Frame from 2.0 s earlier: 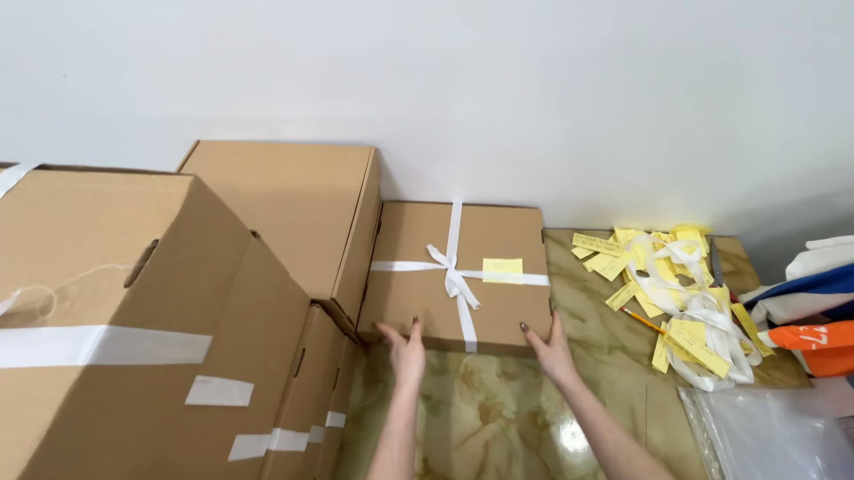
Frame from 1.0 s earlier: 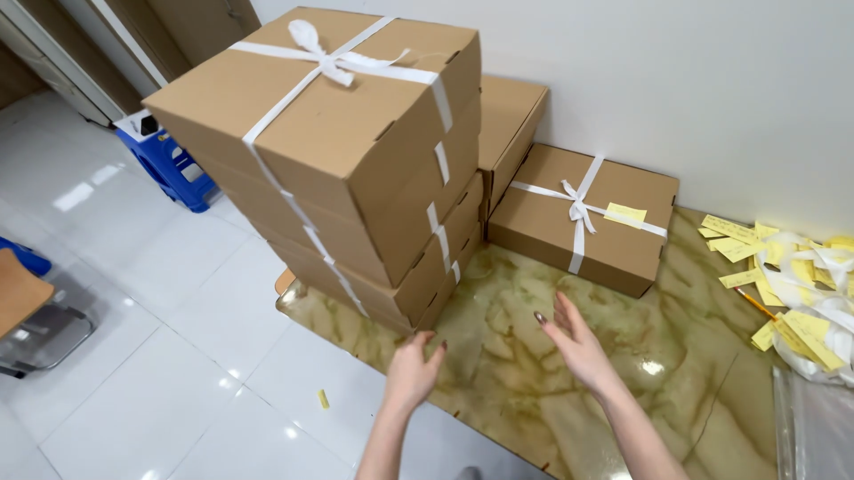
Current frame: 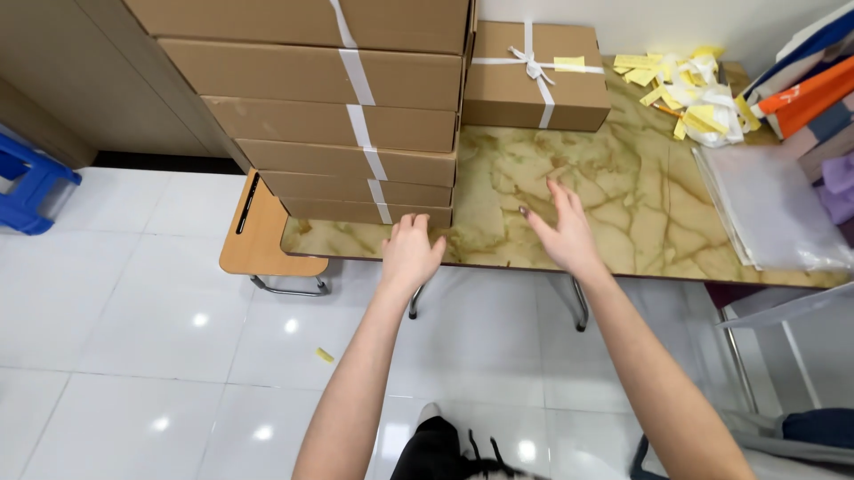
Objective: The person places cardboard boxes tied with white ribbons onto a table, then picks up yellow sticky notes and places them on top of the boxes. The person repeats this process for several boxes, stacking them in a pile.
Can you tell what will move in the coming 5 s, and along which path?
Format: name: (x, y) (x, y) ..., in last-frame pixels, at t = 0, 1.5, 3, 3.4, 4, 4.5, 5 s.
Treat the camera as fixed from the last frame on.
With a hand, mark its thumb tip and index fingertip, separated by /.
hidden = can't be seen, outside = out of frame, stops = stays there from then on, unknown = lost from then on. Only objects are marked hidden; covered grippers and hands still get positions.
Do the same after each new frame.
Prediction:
cardboard box with white ribbon bow: (310, 21) outside (689, 253) (597, 268) (575, 206) (565, 212) (565, 212)
left hand: (440, 240)/(427, 221) outside (531, 275)/(524, 223) (517, 265)/(509, 242) (540, 193)/(522, 187) (604, 150)/(582, 130) (608, 140)/(587, 124)
right hand: (527, 213)/(549, 180) outside outside (736, 345)/(731, 335) (694, 216)/(690, 209) (724, 145)/(721, 142) (709, 132)/(713, 132)

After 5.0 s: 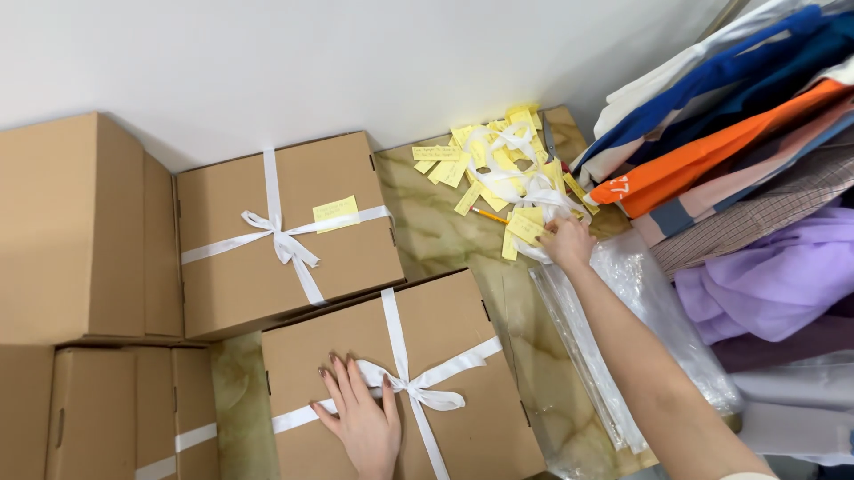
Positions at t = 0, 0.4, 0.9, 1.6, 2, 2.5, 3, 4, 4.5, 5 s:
long yellow sticky note: (528, 229) (529, 232) (540, 241) (545, 259) (552, 241) (551, 247) (475, 302) (455, 318) (448, 324) (454, 335)
orange-yellow pencil: (491, 216) (491, 216) (491, 216) (505, 257) (522, 250) (491, 233) (471, 214) stops
left hand: (384, 380)/(350, 358) (382, 380)/(351, 358) (382, 377)/(349, 356) (491, 262)/(487, 255) (491, 249)/(484, 252) (472, 246)/(462, 234) (454, 294)/(458, 295) (447, 362)/(430, 358) (443, 366)/(435, 364) (441, 361)/(439, 362)
right hand: (541, 237)/(546, 233) (542, 236)/(547, 238) (555, 233)/(557, 236) (561, 252)/(562, 251) (574, 236)/(576, 234) (568, 241)/(567, 243) (489, 289)/(487, 286) (467, 313)/(460, 307) (461, 319)/(454, 315) (462, 329)/(455, 327)

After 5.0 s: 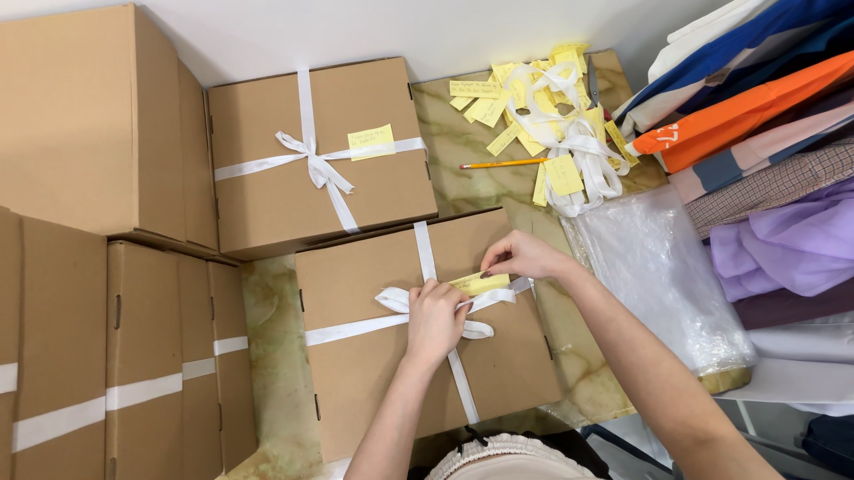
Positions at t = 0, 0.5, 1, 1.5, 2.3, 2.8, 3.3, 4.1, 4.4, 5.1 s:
cardboard box with white ribbon bow: (424, 328) (424, 328) (424, 328) (424, 328) (424, 328) (424, 328) (433, 322) (439, 345) (450, 376) (441, 299)
left hand: (467, 306)/(465, 307) (466, 304)/(464, 305) (463, 302)/(461, 303) (460, 300)/(460, 282) (464, 309)/(462, 284) (476, 306)/(459, 271) (340, 410)/(310, 393) (331, 464)/(307, 425) outside/(327, 470) outside/(291, 444)
right hand: (490, 277)/(483, 274) (487, 283)/(481, 281) (492, 282)/(486, 281) (492, 280)/(488, 279) (483, 310)/(476, 284) (500, 299)/(512, 258) (531, 348)/(528, 334) (545, 388)/(548, 355) (571, 455)/(571, 379) (598, 389)/(598, 340)

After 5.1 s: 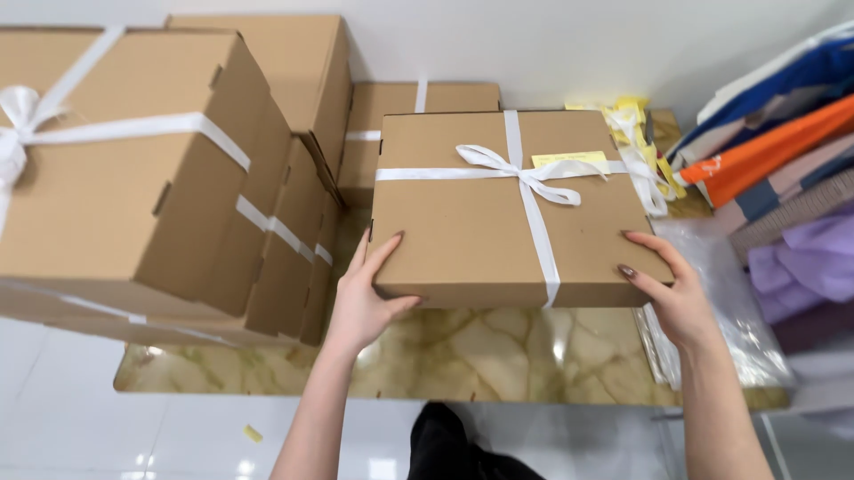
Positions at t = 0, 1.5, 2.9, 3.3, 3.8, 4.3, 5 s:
cardboard box with white ribbon bow: (510, 203) (419, 88) (413, 113) stops
cardboard box with white ribbon knot: (107, 167) (107, 167) (107, 167) (107, 167) (134, 136) (119, 154) (81, 200)
left hand: (419, 303)/(400, 238) (410, 168)/(397, 115) (231, 287)/(153, 222) outside outside outside outside
right hand: (624, 271)/(628, 239) (469, 133)/(476, 116) (251, 266)/(265, 193) (31, 255)/(55, 172) (83, 282)/(83, 172) (82, 308)/(76, 206) (49, 376)/(60, 275)

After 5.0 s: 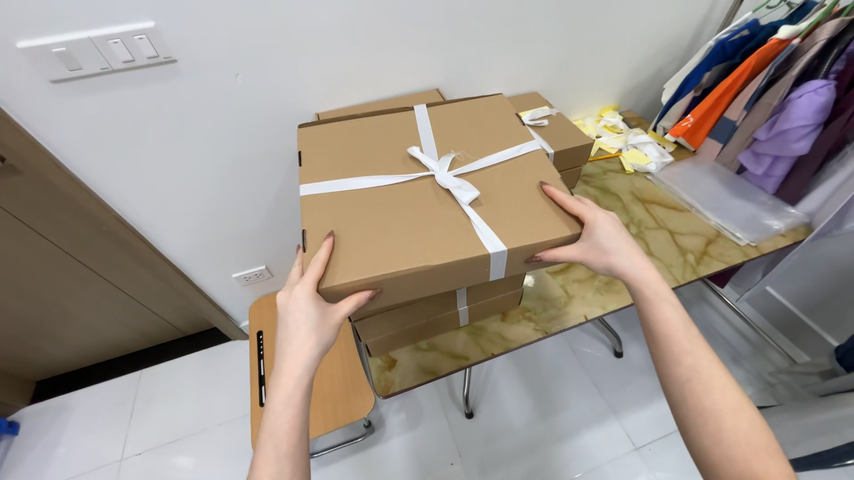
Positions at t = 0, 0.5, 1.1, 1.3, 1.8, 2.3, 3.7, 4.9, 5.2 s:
cardboard box with white ribbon knot: (434, 193) (464, 228) (554, 307) (590, 326) (688, 353) (738, 301) (584, 242) stops
square yellow sticky note: (635, 156) (635, 156) (635, 156) (635, 156) (635, 156) (635, 156) (635, 156) (637, 147) (658, 135)
left hand: (372, 294)/(327, 232) (413, 361)/(358, 294) outside/(474, 445) outside/(512, 461) outside/(613, 446) (742, 411)/(697, 347) (593, 239)/(565, 219) (600, 197)/(580, 183) (601, 197)/(580, 186)
right hand: (538, 261)/(542, 185) (590, 316)/(595, 228) (756, 434)/(748, 328) (807, 467)/(797, 355) outside outside (673, 200)/(662, 192) (642, 151)/(645, 158) (658, 141)/(661, 148)

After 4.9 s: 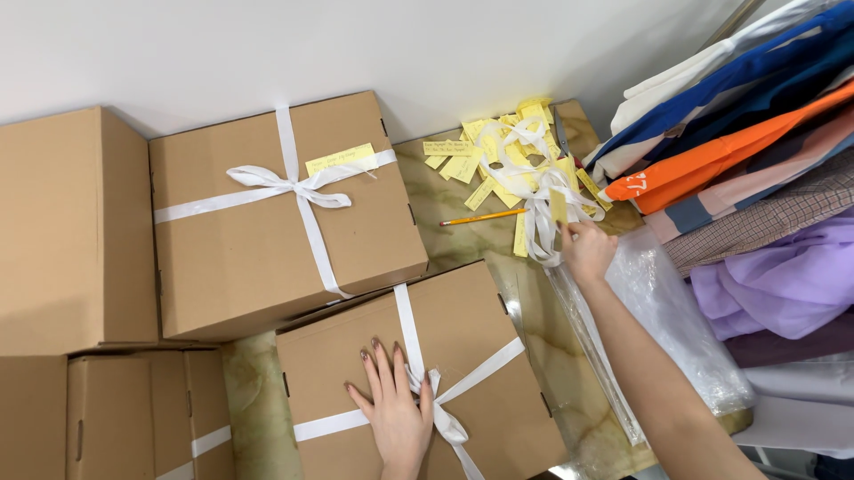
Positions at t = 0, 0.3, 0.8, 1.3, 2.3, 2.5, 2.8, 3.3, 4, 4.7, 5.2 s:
cardboard box with white ribbon knot: (420, 380) (420, 380) (420, 380) (420, 380) (420, 380) (420, 380) (420, 380) (420, 380) (422, 393) (441, 434) outside
square yellow sticky note: (558, 207) (590, 205) (467, 342) (465, 338) (471, 345) (479, 356) (481, 353) (500, 356) stops
left hand: (424, 379)/(396, 348) (426, 379)/(397, 348) (462, 380)/(442, 354) (453, 359)/(446, 362) (465, 388)/(459, 391) (463, 384)/(457, 389) (462, 383)/(455, 388) (452, 386)/(435, 363) outside outside outside
right hand: (560, 222)/(564, 230) (582, 227)/(586, 236) (487, 355)/(481, 355) (479, 356)/(470, 346) (483, 351)/(476, 349) (486, 357)/(479, 355) (486, 360)/(477, 354) (485, 351)/(477, 336) (515, 435)/(537, 384) outside/(544, 465) outside

